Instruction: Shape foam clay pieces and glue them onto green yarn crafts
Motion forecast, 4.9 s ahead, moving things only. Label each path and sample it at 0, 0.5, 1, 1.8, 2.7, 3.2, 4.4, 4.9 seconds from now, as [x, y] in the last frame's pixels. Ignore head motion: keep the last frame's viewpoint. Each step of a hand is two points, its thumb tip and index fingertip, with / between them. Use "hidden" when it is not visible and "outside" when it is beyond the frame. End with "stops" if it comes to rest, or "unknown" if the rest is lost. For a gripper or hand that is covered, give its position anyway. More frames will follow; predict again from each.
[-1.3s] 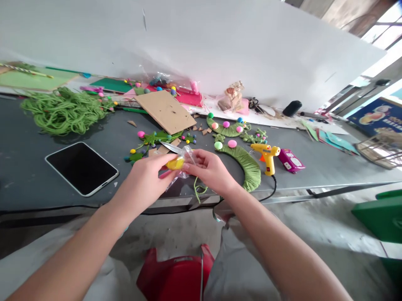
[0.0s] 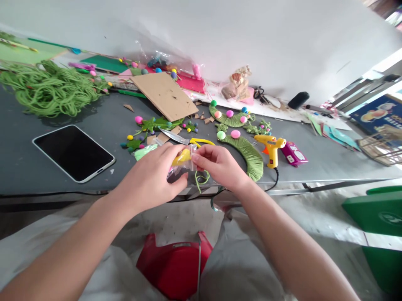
yellow foam clay: [183, 156] [177, 162] [180, 153] [178, 150] [194, 143] [194, 147] [190, 145] [190, 149]
small clear plastic bag: [185, 159] [183, 167] [184, 161] [182, 157] [191, 150] [195, 152] [198, 148] [189, 153]
left hand: [186, 172]/[186, 154] [177, 166]/[173, 169] [183, 156]/[173, 159] [182, 154]/[174, 158] [200, 152]/[190, 161] [194, 154]/[182, 166] [187, 150]/[192, 142] [187, 153]/[194, 148]
right hand: [187, 155]/[195, 163] [181, 164]/[189, 171] [182, 151]/[189, 163] [184, 154]/[189, 164] [194, 158]/[200, 164] [191, 162]/[196, 169] [201, 150]/[203, 148] [187, 155]/[190, 151]

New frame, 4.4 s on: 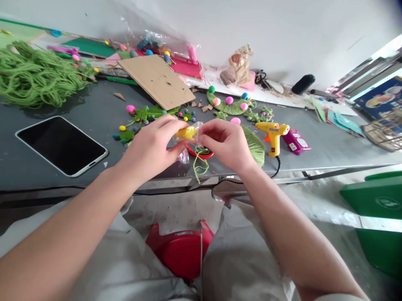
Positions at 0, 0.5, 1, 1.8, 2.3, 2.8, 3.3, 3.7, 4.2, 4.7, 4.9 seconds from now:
yellow foam clay: [186, 133] [186, 138] [196, 129] [198, 126] [192, 137] [194, 138] [201, 128] [198, 137] [191, 144] [209, 146] [210, 138]
small clear plastic bag: [193, 134] [184, 140] [176, 129] [103, 101] stops
left hand: [183, 139]/[188, 130] [183, 142]/[190, 136] [166, 130]/[172, 122] [191, 138]/[196, 123] [193, 125]/[195, 128] [198, 137]/[193, 131] [193, 138]/[194, 128] [190, 130]/[198, 128] [200, 147]/[199, 130] [187, 116]/[217, 140] [162, 101]/[210, 132]
right hand: [198, 138]/[200, 136] [183, 144]/[187, 140] [198, 125]/[203, 127] [204, 120]/[203, 117] [191, 137]/[178, 125] [187, 152]/[186, 123] [210, 125]/[213, 122] [193, 144]/[192, 126] [190, 160]/[190, 120] [218, 124]/[199, 108] [199, 138]/[201, 106]

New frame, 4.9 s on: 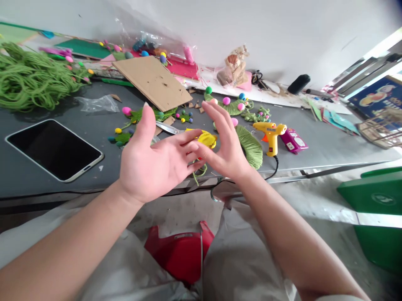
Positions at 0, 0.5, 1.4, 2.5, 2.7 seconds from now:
yellow foam clay: [207, 140] [200, 139] [193, 146] [189, 150] [189, 145]
left hand: [157, 103]/[207, 134] [149, 109]/[208, 127] [126, 103]/[196, 125] [164, 121]/[197, 132] [185, 144]/[189, 142]
right hand: [196, 140]/[197, 108] [200, 136]/[190, 126] [184, 153]/[180, 121] [178, 166]/[174, 127] [189, 152]/[173, 123]

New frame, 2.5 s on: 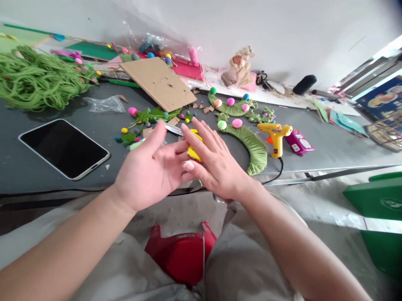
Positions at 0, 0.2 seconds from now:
left hand: [171, 122]/[203, 133] [191, 144]/[195, 142]
right hand: [184, 167]/[180, 127] [195, 152]/[179, 123]

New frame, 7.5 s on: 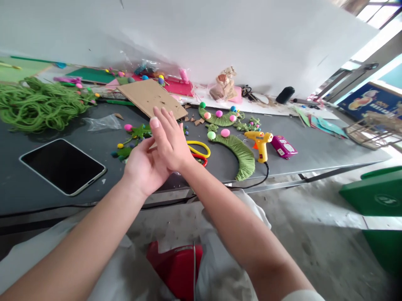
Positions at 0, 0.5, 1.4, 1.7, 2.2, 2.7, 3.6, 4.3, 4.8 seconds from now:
yellow foam clay: hidden [209, 124] [218, 117] [219, 122] [227, 129] [227, 130] [230, 136] [236, 144] [236, 144]
yellow hot glue gun: [260, 140] [260, 140] [266, 138] [262, 141] [263, 141] [263, 140] [275, 139] [280, 143] [277, 144]
left hand: [163, 133]/[172, 128] [216, 115]/[217, 118] [221, 121]/[217, 111] [228, 129]/[222, 126] [233, 137]/[229, 134] [232, 136]/[228, 134] [232, 142]/[236, 134] [233, 146]/[240, 144] [239, 141]/[238, 141]
right hand: [147, 117]/[151, 106] [237, 135]/[235, 151] [254, 148]/[267, 151] [257, 153]/[266, 155] [260, 154]/[268, 155] [262, 153]/[269, 154] [259, 150]/[273, 154] [265, 153]/[279, 157] [264, 154]/[279, 158]

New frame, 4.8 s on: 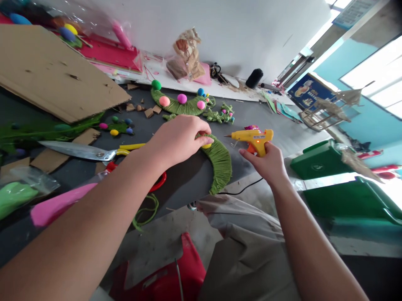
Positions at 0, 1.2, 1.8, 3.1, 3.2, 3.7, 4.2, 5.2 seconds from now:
yellow hot glue gun: [254, 138] [242, 137] [238, 153] stops
pink foam clay in clear packet: [63, 205] [63, 205] [102, 186] [114, 176] [113, 176] [113, 178] [115, 181] [124, 177]
left hand: [210, 139]/[208, 139] [175, 70]/[176, 91] outside [64, 222]/[72, 195] [68, 219]/[74, 194] [59, 225]/[68, 200] [59, 228]/[78, 204] [68, 225]/[86, 202]
right hand: [241, 151]/[257, 154] [234, 149]/[243, 143] [80, 207]/[77, 179] [104, 197]/[106, 194] [100, 198]/[102, 191] [89, 206]/[98, 193] [83, 219]/[83, 195] [111, 191]/[131, 183]

